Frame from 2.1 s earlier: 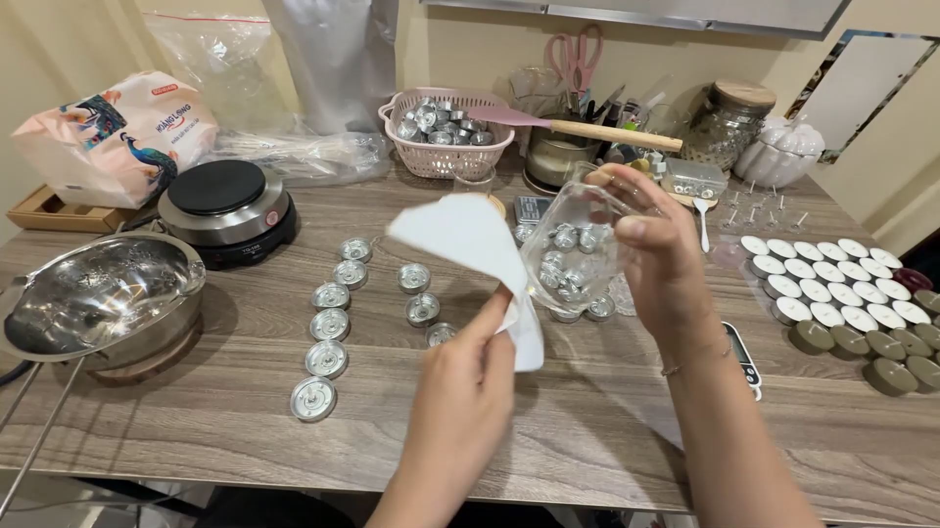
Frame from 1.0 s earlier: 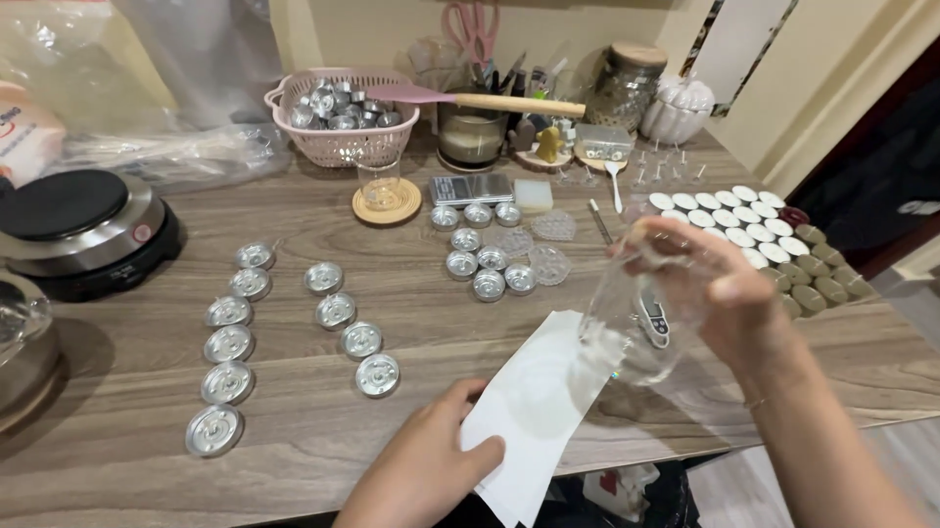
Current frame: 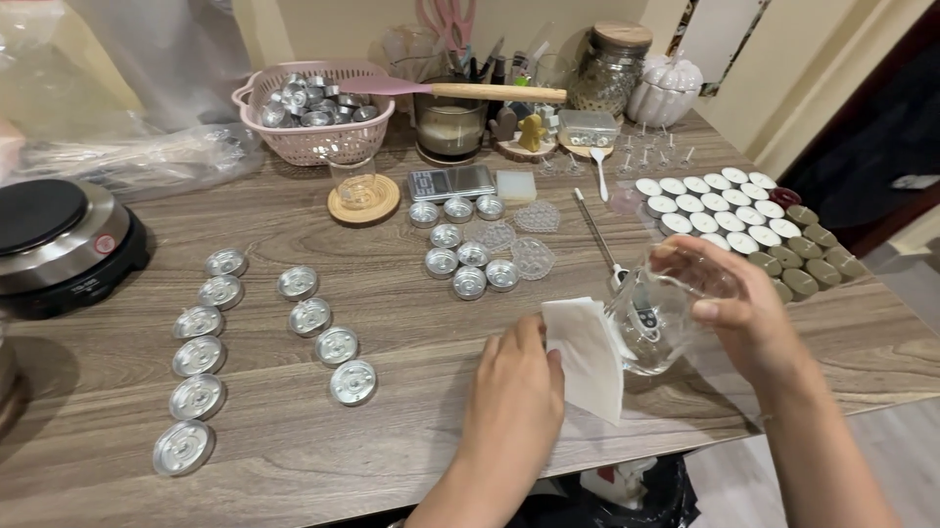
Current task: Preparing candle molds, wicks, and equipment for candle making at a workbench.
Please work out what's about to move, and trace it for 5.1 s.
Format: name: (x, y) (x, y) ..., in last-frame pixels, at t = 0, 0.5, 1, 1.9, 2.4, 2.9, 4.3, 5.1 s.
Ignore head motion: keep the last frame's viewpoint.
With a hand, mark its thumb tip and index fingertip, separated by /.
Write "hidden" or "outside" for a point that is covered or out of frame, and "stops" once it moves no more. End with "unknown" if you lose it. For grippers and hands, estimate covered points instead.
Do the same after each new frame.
large clear glass beaker: (664, 308) (725, 292) (614, 322) (627, 320) (629, 320) (653, 319) (573, 342) (573, 342)
white paper tissue: (585, 356) (611, 365) (572, 352) (600, 354) (602, 363) (568, 355) (547, 383) (547, 383)
left hand: (552, 357)/(535, 326) (573, 372)/(567, 345) (533, 366)/(521, 360) (574, 365)/(562, 323) (560, 404)/(564, 345) (523, 349)/(484, 305) outside outside/(196, 511)
right hand: (696, 305)/(666, 242) (773, 288)/(746, 224) (620, 341)/(625, 262) (634, 333)/(629, 261) (651, 306)/(647, 259) (688, 306)/(684, 252) (434, 440)/(435, 411) (400, 400)/(394, 382)

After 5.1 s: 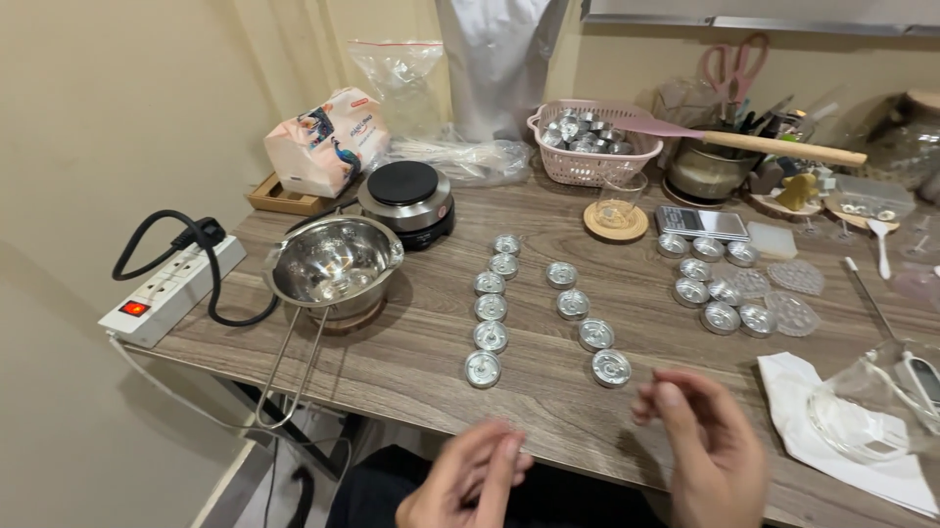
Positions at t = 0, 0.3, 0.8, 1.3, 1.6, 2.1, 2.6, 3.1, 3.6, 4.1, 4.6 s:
large clear glass beaker: (874, 406) (874, 406) (874, 406) (874, 406) (874, 406) (874, 406) (874, 406) (874, 406) (874, 406) (874, 406) (871, 432)
white digital probe thermometer: (919, 375) (919, 375) (919, 375) (908, 397) outside (872, 24) (756, 69) (775, 97) stops
left hand: (505, 435)/(497, 411) (597, 378)/(595, 359) (768, 457)/(731, 395) (809, 496)/(743, 410) (754, 479)/(697, 396) unknown
right hand: (673, 394)/(662, 378) (696, 363)/(671, 354) outside (898, 426)/(933, 408) outside (883, 30)/(880, 12) (780, 60)/(780, 44) outside (916, 520)/(912, 480) outside (893, 462)/(874, 336)

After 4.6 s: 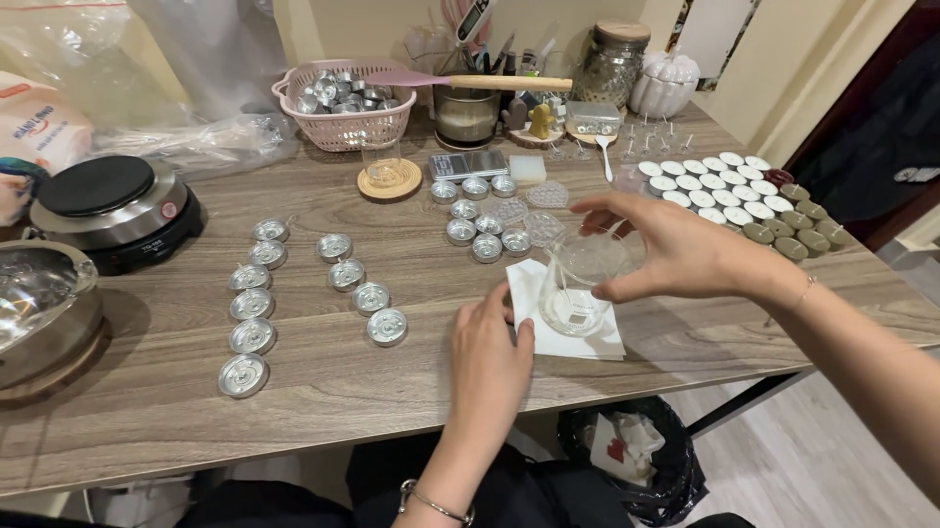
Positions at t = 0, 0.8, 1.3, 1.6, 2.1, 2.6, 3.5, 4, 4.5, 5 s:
large clear glass beaker: (587, 279) (689, 241) (707, 207) (721, 206) (718, 228) (706, 237) (687, 245) (664, 340) (659, 350) (655, 350)
white paper tissue: (562, 315) (589, 323) (553, 270) (556, 242) (595, 338) (594, 345) (598, 348) (600, 339) (598, 338) (591, 317)
left hand: (529, 325)/(504, 285) (557, 324)/(546, 290) (549, 276)/(536, 283) (556, 289)/(540, 275) (558, 363)/(572, 316) (564, 369)/(572, 334) (556, 332)/(566, 311) (578, 332)/(555, 316) (581, 309)/(552, 305) (603, 264)/(588, 261)
right hand: (596, 294)/(576, 204) (717, 239)/(701, 141) (778, 178)/(722, 74) (774, 191)/(736, 80) (761, 217)/(738, 111) (742, 234)/(718, 123) (718, 243)/(696, 139) (696, 359)/(662, 257) (696, 378)/(658, 266) (694, 382)/(657, 271)

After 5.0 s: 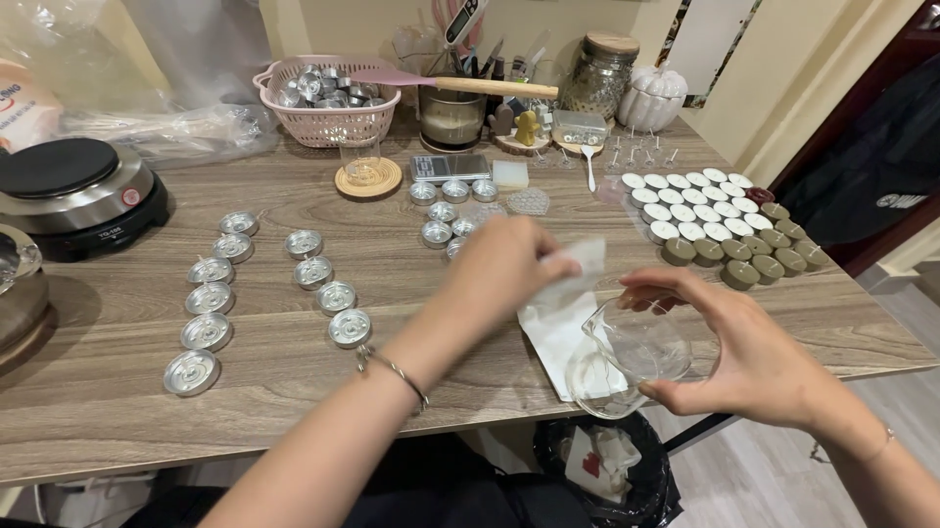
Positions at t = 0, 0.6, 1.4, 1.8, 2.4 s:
large clear glass beaker: (626, 356) (700, 285) (592, 335) (639, 166) (369, 54)
white paper tissue: (567, 323) (571, 349) (573, 364) (360, 167) (303, 182)
left hand: (575, 267)/(561, 264) (596, 397)/(553, 380) (518, 325)/(515, 324) (314, 135)/(311, 150) (258, 160)/(255, 151)
right hand: (657, 388)/(626, 276) (716, 314)/(717, 193) (611, 346)/(604, 250) (659, 167)/(673, 42) (355, 41)/outside

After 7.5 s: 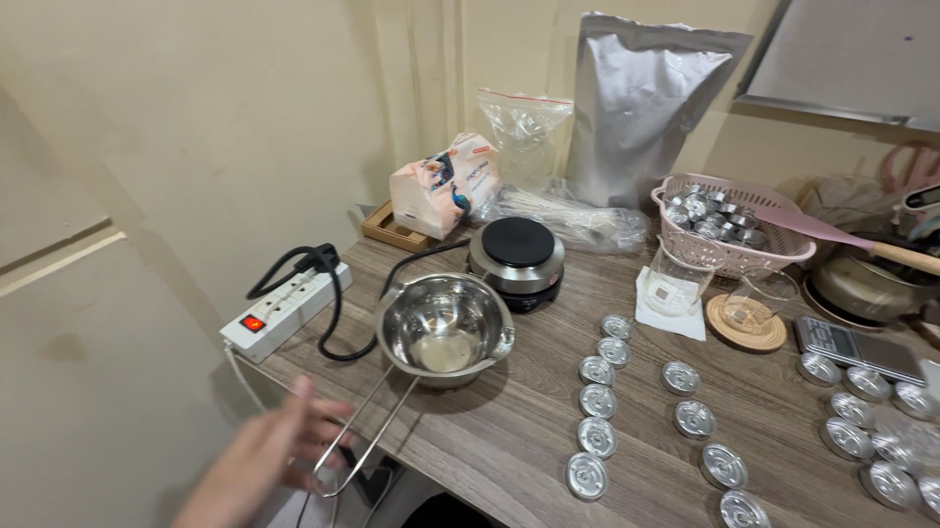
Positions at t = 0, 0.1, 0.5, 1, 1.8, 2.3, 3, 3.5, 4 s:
black power plug with cord: (317, 260) (317, 260) (317, 260) (329, 252) (331, 254) (333, 253) (334, 255) (352, 200) (412, 254)
left hand: (311, 385)/(337, 417) (276, 371)/(287, 384) (320, 323)/(280, 286) (306, 319)/(288, 287) (327, 301)/(316, 276) (333, 302)/(318, 278) (335, 304)/(315, 289) (336, 307)/(314, 285) (284, 338)/(270, 326)

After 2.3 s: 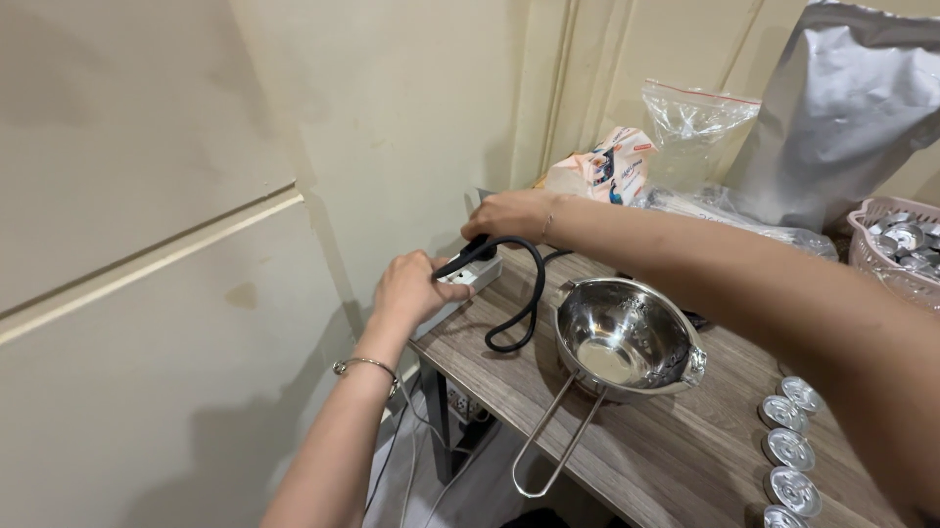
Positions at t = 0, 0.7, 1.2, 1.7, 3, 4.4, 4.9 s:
black power plug with cord: (480, 246) (482, 249) (513, 193) (552, 256) (326, 296) (417, 432) (417, 432)
left hand: (469, 297)/(452, 268) (470, 299)/(446, 279) (472, 302)/(446, 274) (427, 329)/(414, 315) (339, 328)/(345, 307) unknown
right hand: (487, 247)/(485, 241) (485, 250)/(488, 241) (516, 197)/(513, 189) (557, 252)/(550, 246) (449, 318)/(403, 290) (827, 521)/(787, 479) outside

